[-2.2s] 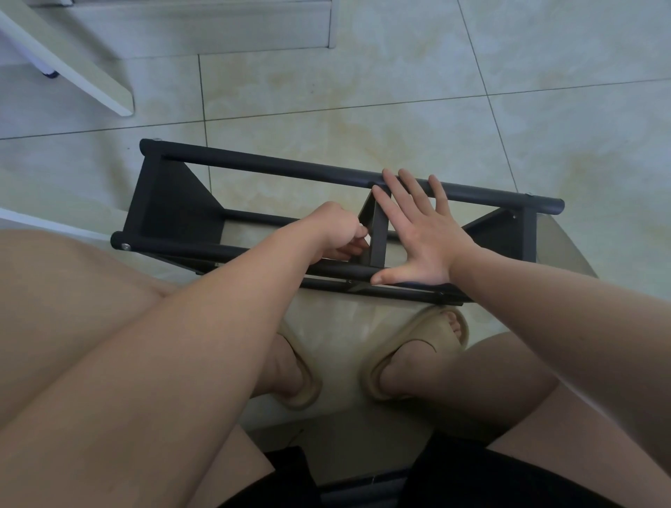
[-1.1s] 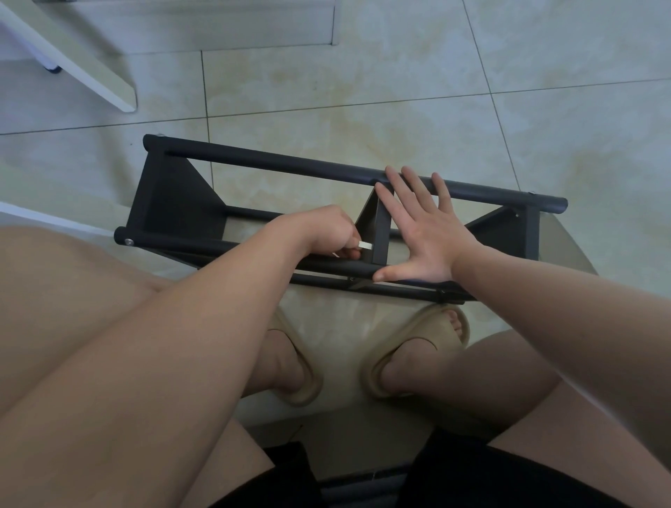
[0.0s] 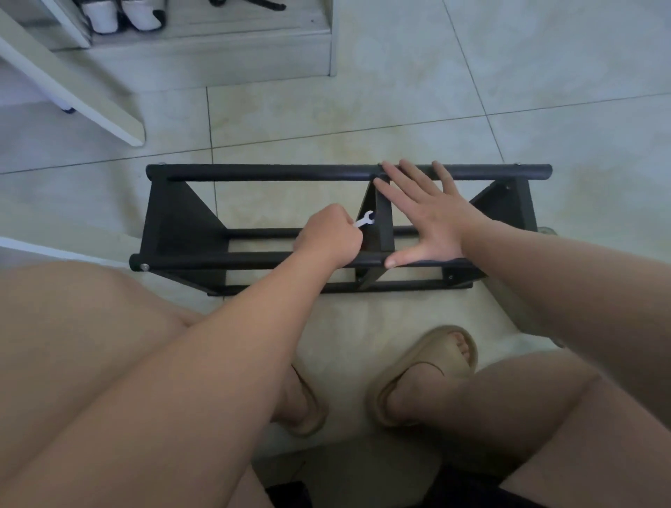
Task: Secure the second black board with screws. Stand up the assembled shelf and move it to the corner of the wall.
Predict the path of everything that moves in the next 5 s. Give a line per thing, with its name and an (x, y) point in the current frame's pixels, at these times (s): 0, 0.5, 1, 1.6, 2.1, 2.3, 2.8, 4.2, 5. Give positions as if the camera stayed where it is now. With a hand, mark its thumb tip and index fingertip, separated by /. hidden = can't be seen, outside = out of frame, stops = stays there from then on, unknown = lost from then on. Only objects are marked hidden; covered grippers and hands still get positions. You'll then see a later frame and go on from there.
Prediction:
black three-tier shelf: (351, 222) (334, 211) (334, 211) (334, 211) (333, 215) (334, 216) (336, 219) (393, 97) (450, 53)
small silver wrench: (363, 220) (462, 202) (556, 275) hidden hidden hidden hidden hidden hidden
left hand: (345, 228)/(351, 228) (449, 200)/(456, 201) (546, 271)/(548, 280) (530, 273)/(532, 277) (496, 228)/(501, 227) (416, 209)/(401, 178) (449, 231)/(448, 219) outside outside
right hand: (383, 260)/(379, 178) (491, 211)/(494, 164) (584, 279)/(590, 247) (554, 294)/(555, 274) (584, 208)/(579, 195) (544, 208)/(549, 189) (543, 222)/(541, 212) (638, 50)/outside (610, 32)/(618, 4)

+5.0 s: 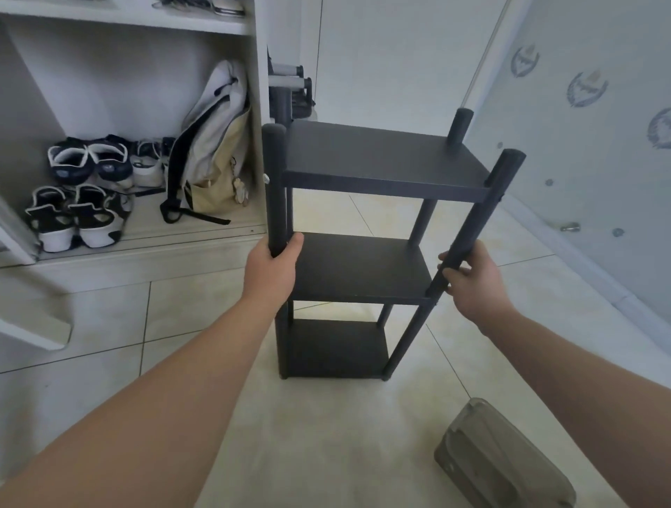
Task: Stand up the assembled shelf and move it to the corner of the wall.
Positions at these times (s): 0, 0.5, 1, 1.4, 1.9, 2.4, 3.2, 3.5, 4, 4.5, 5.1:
black three-tier shelf: (354, 267) (359, 261) (368, 253) (368, 253) (368, 253) (368, 253) (372, 270) (364, 288) (398, 215) (439, 134) (491, 120)
left hand: (295, 230)/(293, 243) (305, 242)/(286, 239) (314, 359)/(295, 318) (281, 397)/(259, 361) (276, 309)/(229, 257) (326, 45)/(253, 34) (316, 105)/(275, 135) (329, 138)/(295, 161) (387, 8)/(347, 27) outside outside
right hand: (452, 272)/(450, 257) (450, 267)/(453, 250) (371, 372)/(384, 328) (327, 411)/(339, 370) (382, 328)/(388, 262) (551, 89)/(516, 76) (471, 116)/(483, 119) (458, 153)/(464, 167) (529, 44)/(528, 69) outside outside/(603, 9)

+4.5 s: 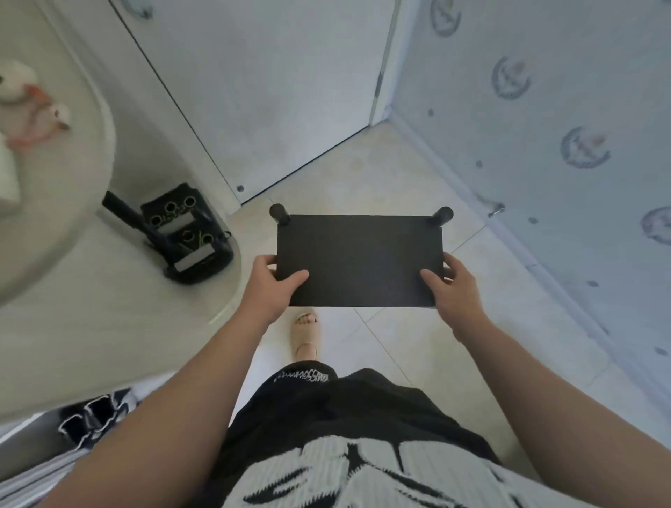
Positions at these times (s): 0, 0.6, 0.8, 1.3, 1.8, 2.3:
black three-tier shelf: (361, 261) (410, 188) (431, 174) (450, 155) (455, 160) (470, 153)
left hand: (304, 271)/(280, 259) (389, 123)/(370, 117) (423, 98)/(407, 90) (455, 63)/(442, 59) (459, 79)/(452, 73) (475, 75)/(466, 70)
right hand: (426, 269)/(435, 252) (486, 160)/(496, 158) (516, 138)/(522, 137) (526, 110)/(526, 119) (511, 124)/(514, 133) (527, 114)/(530, 126)

